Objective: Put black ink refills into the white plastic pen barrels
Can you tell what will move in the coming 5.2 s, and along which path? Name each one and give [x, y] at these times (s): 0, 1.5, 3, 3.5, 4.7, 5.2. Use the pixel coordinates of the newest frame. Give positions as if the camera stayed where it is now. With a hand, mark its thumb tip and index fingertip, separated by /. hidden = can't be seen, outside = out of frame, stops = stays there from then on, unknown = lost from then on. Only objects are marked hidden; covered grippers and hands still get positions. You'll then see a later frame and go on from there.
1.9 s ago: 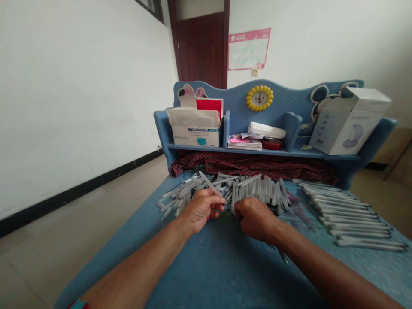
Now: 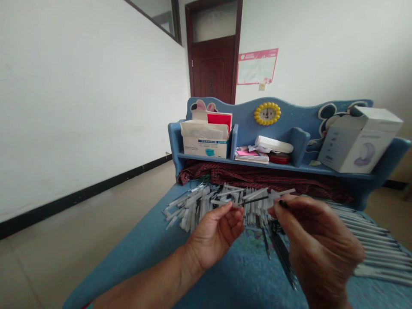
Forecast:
translucent white pen barrel: [227, 204] [213, 193] [230, 206] stops
small black pen tip: [283, 203] hidden [254, 219] [252, 221] hidden hidden
left hand: [232, 205]/[236, 208] [214, 193]/[218, 192] [241, 212]/[240, 212] [245, 217]/[244, 216] [247, 219]/[244, 218] [247, 219]/[245, 219]
right hand: [279, 212]/[289, 205] [254, 222]/[252, 226] [255, 224]/[252, 224] [254, 223]/[251, 231] [253, 226]/[256, 239] [252, 223]/[253, 235]

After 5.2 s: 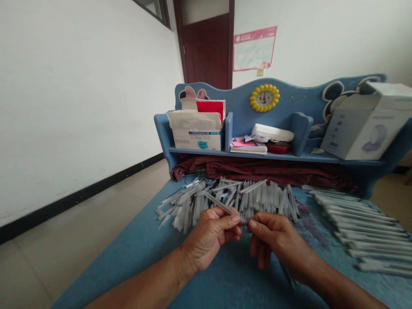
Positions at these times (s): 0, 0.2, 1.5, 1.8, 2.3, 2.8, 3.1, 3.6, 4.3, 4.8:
translucent white pen barrel: [224, 207] [225, 208] [237, 184] [237, 185] [232, 185] [234, 186] [242, 178] [242, 182] [256, 183] [255, 186]
left hand: [241, 218]/[239, 218] [241, 218]/[239, 217] [247, 191]/[246, 188] [246, 191]/[247, 188] [242, 191]/[243, 189] [245, 192]/[246, 190] [227, 194]/[230, 193] [225, 196]/[226, 200] [232, 192]/[234, 190] [232, 190]/[231, 187]
right hand: [247, 222]/[249, 235] [246, 226]/[248, 229] [258, 197]/[259, 207] [259, 198]/[260, 207] [254, 195]/[252, 207] [254, 194]/[252, 205] [260, 189]/[259, 197] [261, 190]/[263, 197] [277, 187]/[280, 190] [278, 189]/[282, 193]

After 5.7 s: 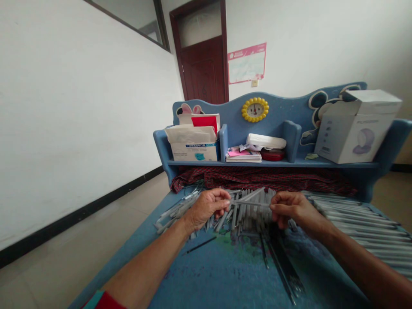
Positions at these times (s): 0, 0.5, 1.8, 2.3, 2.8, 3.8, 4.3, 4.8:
translucent white pen barrel: [250, 203] [245, 212] [346, 208] hidden hidden hidden hidden hidden
left hand: [231, 203]/[231, 201] [234, 207]/[233, 206] [232, 201]/[233, 200] [215, 198]/[217, 199] [227, 218]/[223, 221] [225, 198]/[224, 200] [231, 203]/[229, 203] [227, 200]/[225, 201]
right hand: [269, 207]/[273, 211] [257, 218]/[259, 228] [357, 208]/[354, 210] [362, 221]/[360, 215] unknown

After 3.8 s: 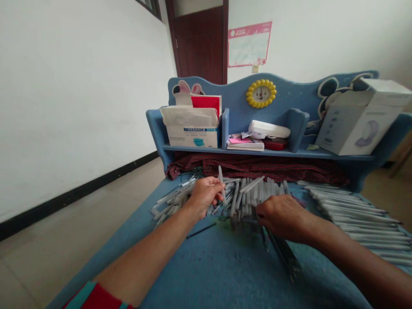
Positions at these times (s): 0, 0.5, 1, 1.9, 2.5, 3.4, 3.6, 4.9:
translucent white pen barrel: [221, 184] [228, 187] [225, 187] [228, 189] [232, 189] [203, 170] [203, 171] [231, 187]
black ink refill: [264, 239] hidden hidden [252, 220] [250, 199] hidden hidden hidden
left hand: [225, 185]/[223, 187] [231, 191]/[229, 190] [228, 187]/[225, 188] [232, 189]/[231, 190] [231, 187]/[234, 189] [204, 170]/[203, 170] [205, 171]/[204, 172] [230, 186]/[232, 190]
right hand: [261, 218]/[263, 221] [260, 231]/[263, 237] [250, 215]/[249, 220] [244, 210]/[242, 204] [250, 205]/[248, 195] [228, 196]/[230, 201] [223, 197]/[224, 197] [224, 222]/[222, 228]

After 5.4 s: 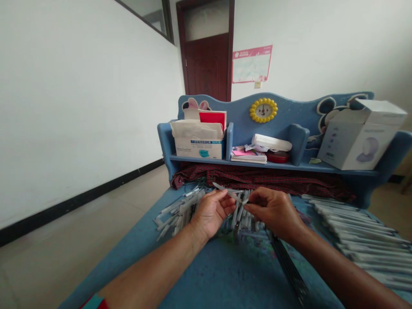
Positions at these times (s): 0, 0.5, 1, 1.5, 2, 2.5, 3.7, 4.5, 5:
translucent white pen barrel: [228, 192] [228, 192] [228, 193] [230, 194] [226, 193] [228, 193] [240, 200] [255, 205] [256, 203]
left hand: [228, 192]/[228, 193] [230, 194]/[228, 194] [231, 195]/[230, 194] [233, 196]/[232, 194] [230, 195]/[228, 195] [233, 196]/[230, 195] [247, 203]/[241, 198] [246, 195]/[245, 206] [245, 195]/[246, 200]
right hand: [247, 207]/[249, 208] [245, 207]/[244, 209] [246, 207]/[246, 212] [245, 209]/[245, 208] [244, 205]/[248, 212] [247, 202]/[250, 215] [263, 207]/[263, 218] [270, 207]/[272, 223] [274, 203]/[273, 220]

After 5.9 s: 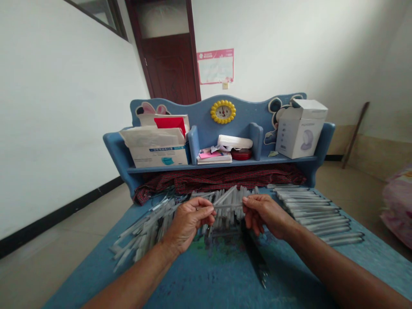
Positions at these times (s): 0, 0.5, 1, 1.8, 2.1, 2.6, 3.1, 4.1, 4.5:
translucent white pen barrel: [227, 207] [232, 208] [235, 212] [236, 214] [243, 228] [251, 228] [252, 231] [250, 223] [245, 226]
left hand: [214, 209]/[211, 208] [217, 219]/[222, 218] [221, 221]/[223, 226] [230, 226]/[229, 225] [239, 233]/[239, 236] [197, 212]/[199, 215] [197, 213]/[202, 214] [212, 214]/[212, 213] [227, 226]/[227, 223]
right hand: [242, 199]/[245, 213] [245, 200]/[248, 212] [248, 198]/[251, 212] [247, 213]/[244, 205] [255, 227]/[256, 232] [263, 233]/[259, 235] [263, 239]/[260, 243] [262, 229]/[256, 230] [260, 233]/[254, 234]

